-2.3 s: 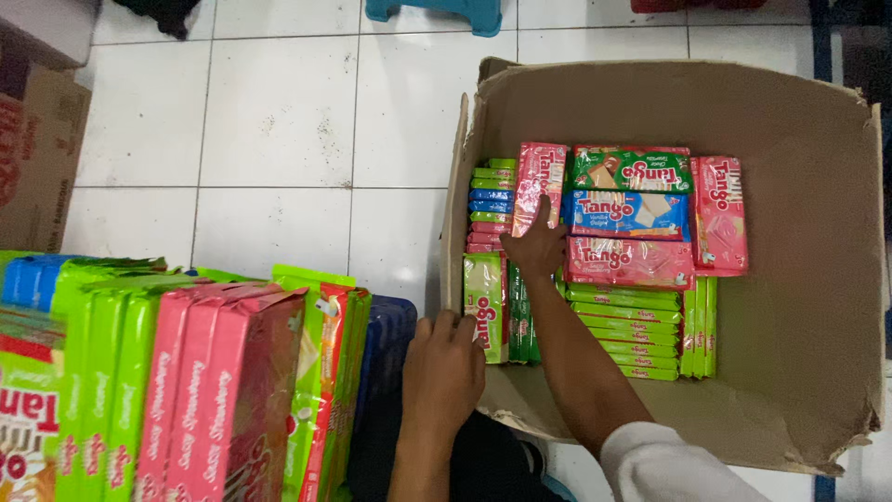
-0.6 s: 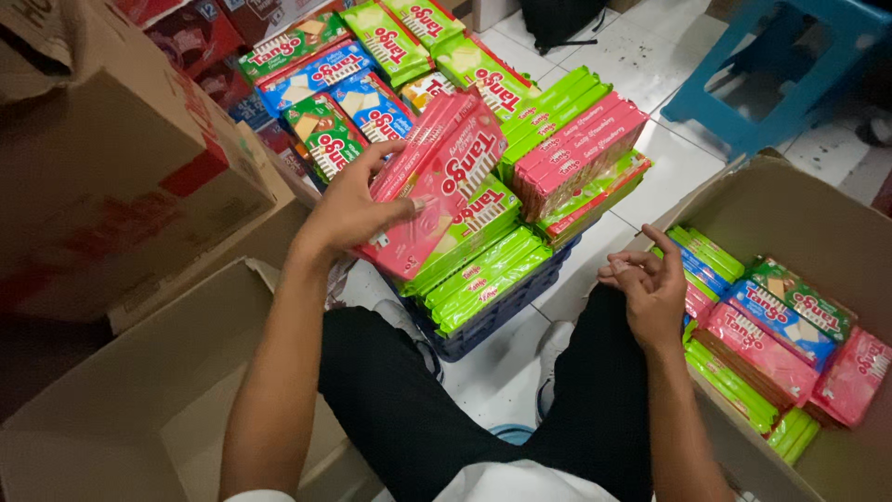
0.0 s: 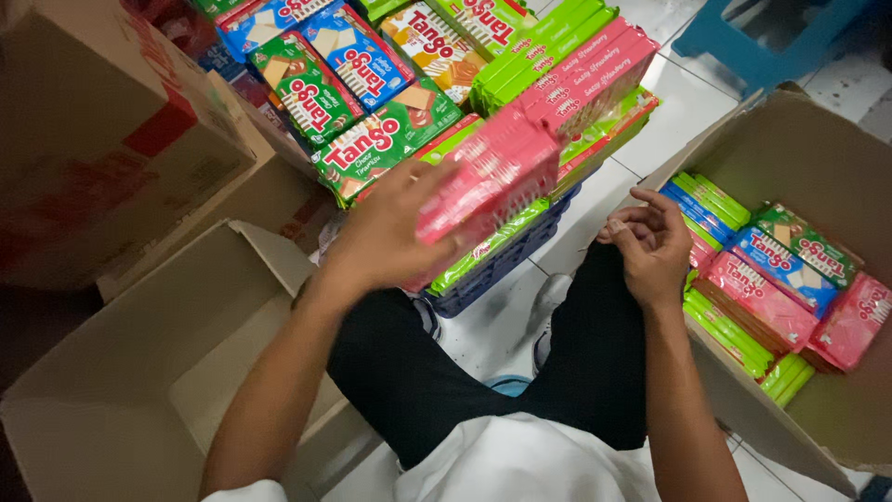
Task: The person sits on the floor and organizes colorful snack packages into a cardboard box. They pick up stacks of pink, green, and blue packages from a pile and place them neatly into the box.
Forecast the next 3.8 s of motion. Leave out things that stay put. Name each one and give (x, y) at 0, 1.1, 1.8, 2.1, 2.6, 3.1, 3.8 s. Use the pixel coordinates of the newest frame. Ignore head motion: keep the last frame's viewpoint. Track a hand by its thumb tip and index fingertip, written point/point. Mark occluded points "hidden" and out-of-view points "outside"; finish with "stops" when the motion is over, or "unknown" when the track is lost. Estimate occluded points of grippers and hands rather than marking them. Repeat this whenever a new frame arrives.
stack of pink wafer packs: (481, 195) (500, 192) (470, 218) stops
stack of pink wafer packs: (757, 298) (757, 298) (757, 298) (757, 298) (768, 297) (744, 300) (774, 269)
left hand: (459, 241)/(460, 165) (484, 256)/(486, 182) (692, 318)/(703, 274) (698, 352)/(695, 329) (683, 344)/(662, 338) (684, 340)/(663, 337) (762, 260)/(725, 231)
right hand: (613, 222)/(636, 190) (609, 230)/(630, 198) (730, 285)/(740, 278) (738, 342)/(755, 336) (747, 324)/(793, 297) (724, 330)/(754, 286) (758, 297)/(792, 251)

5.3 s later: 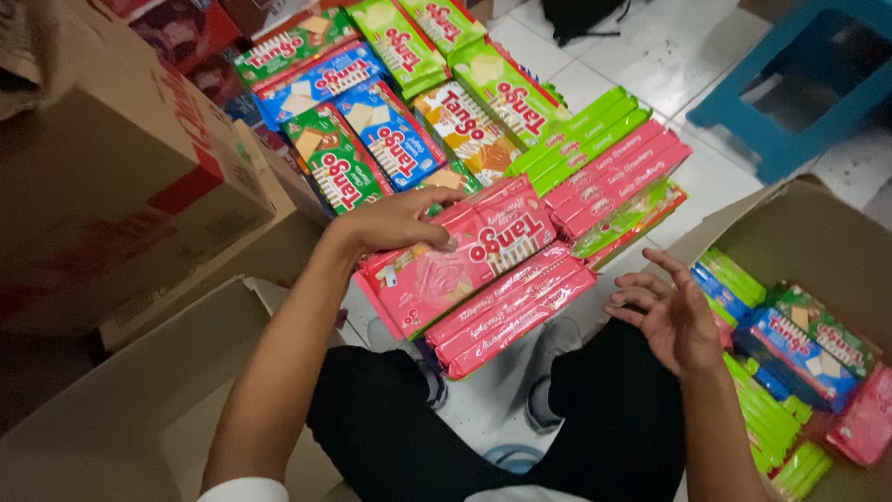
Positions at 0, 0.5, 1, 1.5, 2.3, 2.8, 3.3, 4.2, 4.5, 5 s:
stack of pink wafer packs: (457, 257) (463, 243) (474, 246) (440, 251) stops
lime green wafer pack: (655, 324) (655, 324) (655, 324) (655, 324) (638, 333) (667, 318) (784, 326) (433, 107) (445, 129) (446, 127)
left hand: (452, 244)/(467, 196) (482, 275)/(476, 184) (504, 281)/(485, 198) (687, 382)/(692, 362) (663, 412)/(663, 422) (696, 397)/(695, 396) (770, 359)/(711, 269) (433, 114)/(417, 74) (453, 140)/(414, 94) (466, 142)/(438, 101)
right hand: (693, 283)/(648, 250) (687, 279)/(643, 248) (706, 304)/(673, 273) (732, 355)/(724, 352) (632, 330)/(644, 340) (670, 319)/(684, 322) (792, 335)/(804, 292) (619, 147)/(634, 135) (619, 161)/(627, 156) (620, 170)/(622, 168)

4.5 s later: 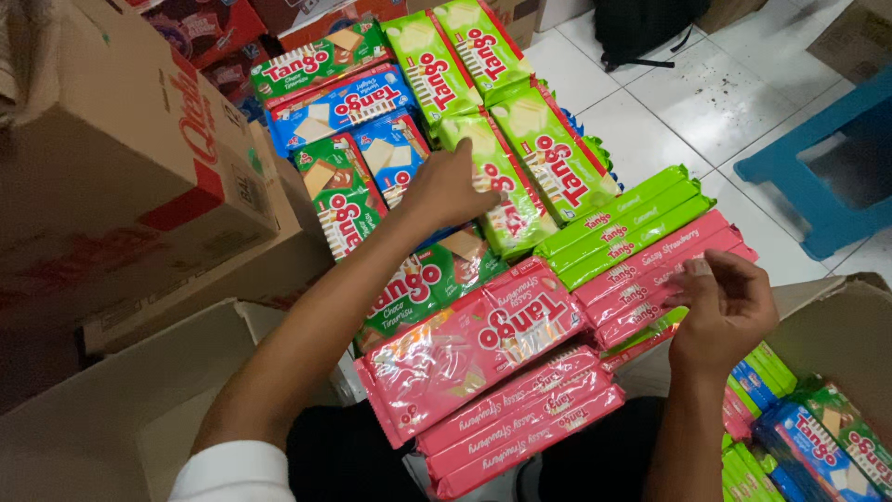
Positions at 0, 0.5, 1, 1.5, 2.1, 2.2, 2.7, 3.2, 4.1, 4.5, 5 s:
stack of blue wafer packs: (818, 455) (818, 455) (818, 455) (818, 455) (818, 455) (818, 455) (834, 477) (799, 487) (810, 478) (673, 470) (387, 207)
left hand: (503, 198)/(466, 137) (519, 208)/(492, 149) (532, 248)/(528, 198) outside outside outside outside outside outside/(834, 468) outside/(610, 346) (354, 234)/(356, 154)
right hand: (698, 262)/(708, 258) (696, 271)/(700, 269) (690, 282)/(698, 289) (763, 481)/(742, 475) outside/(746, 501) outside/(771, 490) (806, 493)/(857, 461) (764, 495)/(825, 458) (857, 496)/(842, 431) outside/(756, 378) (736, 437)/(717, 350)

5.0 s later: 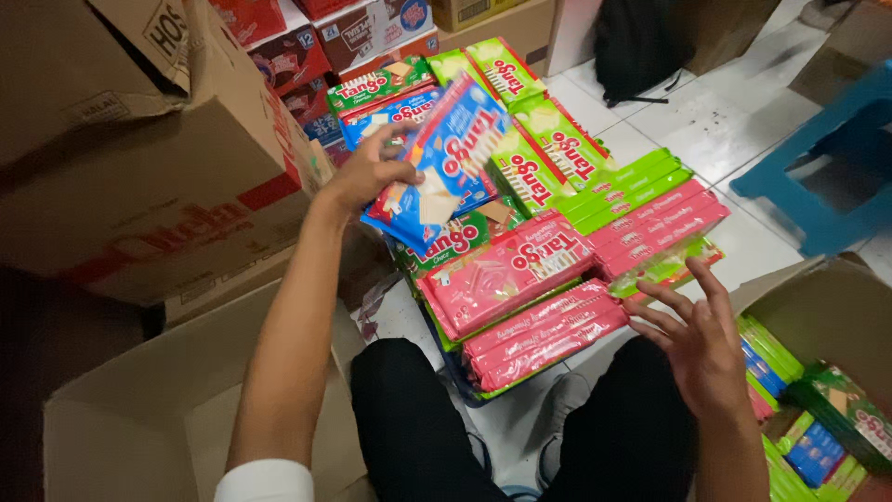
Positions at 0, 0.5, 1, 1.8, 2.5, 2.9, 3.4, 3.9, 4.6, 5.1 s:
stack of blue wafer packs: (439, 165) (465, 216) (469, 222) (455, 212) stops
stack of dark green wafer packs: (847, 410) (847, 410) (847, 410) (847, 410) (847, 410) (847, 410) (852, 417) (819, 424) (839, 413) (703, 278)
left hand: (419, 176)/(419, 128) (444, 211)/(467, 187) (466, 223)/(469, 189) (568, 291)/(578, 267) (703, 470)/(712, 455) (693, 474)/(699, 462) (720, 497)/(719, 481) (717, 489)/(710, 472) (867, 452)/(829, 363) (685, 317)/(664, 205)
right hand: (698, 305)/(687, 260) (649, 313)/(641, 279) (623, 320)/(621, 287) (668, 358)/(659, 358) (716, 469)/(720, 458) (790, 443)/(818, 431) (830, 436)/(864, 400) (788, 429)/(859, 398) outside (818, 362)/(795, 271)

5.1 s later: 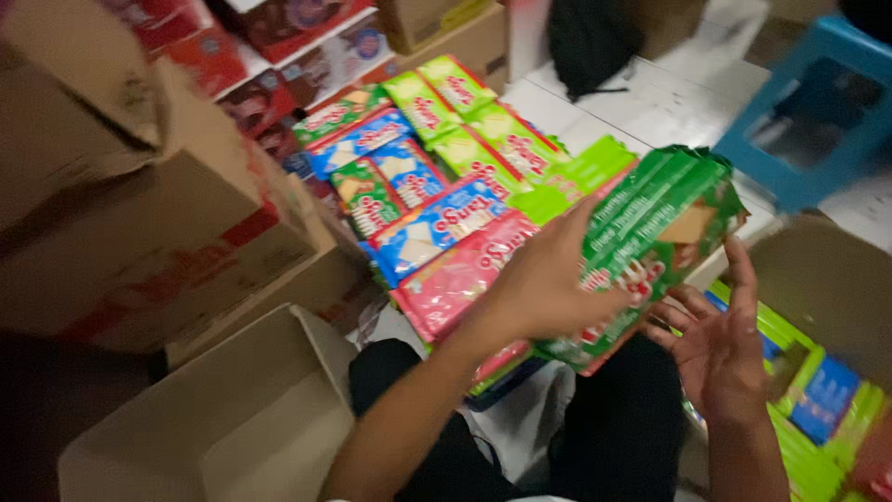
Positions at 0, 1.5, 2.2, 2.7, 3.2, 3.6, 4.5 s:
stack of dark green wafer packs: (641, 258) (341, 171) (350, 180) (396, 165) (316, 163) stops
stack of pink wafer packs: outside outside outside outside outside outside (862, 437)
left hand: (627, 297)/(597, 195) (326, 169)/(317, 166) (341, 186)/(343, 187) (395, 167)/(378, 160) (380, 230)/(346, 189) (650, 414)/(666, 387) (672, 436)/(658, 426)
right hand: (745, 321)/(728, 239) (501, 241)/(502, 212) (506, 261)/(509, 230) (516, 275)/(527, 249) (548, 253)/(547, 259) (677, 401)/(661, 375) (814, 428)/(885, 441)

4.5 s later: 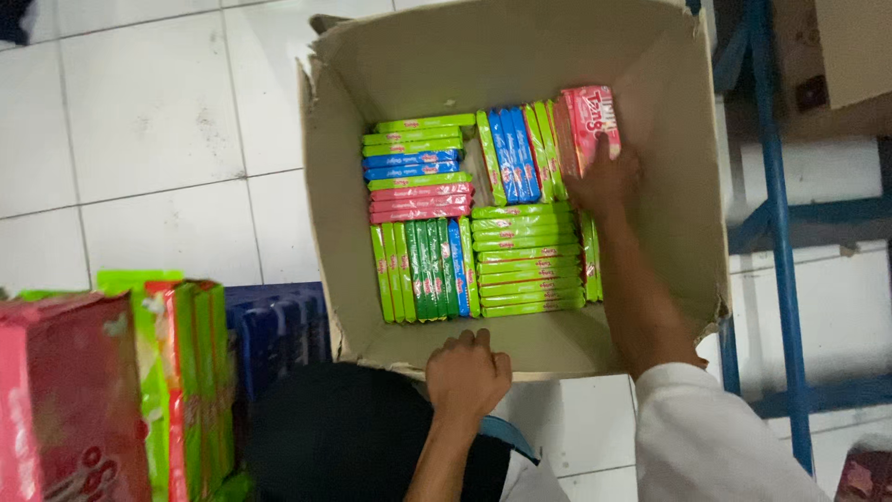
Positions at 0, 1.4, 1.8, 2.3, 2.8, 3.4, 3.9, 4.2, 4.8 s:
stack of pink wafer packs: (591, 139) hidden hidden outside outside outside outside outside outside
left hand: (498, 354)/(484, 346) outside outside outside outside outside outside outside outside
right hand: (564, 176)/(605, 136) outside/(315, 439) outside outside outside outside/(26, 499) outside outside outside

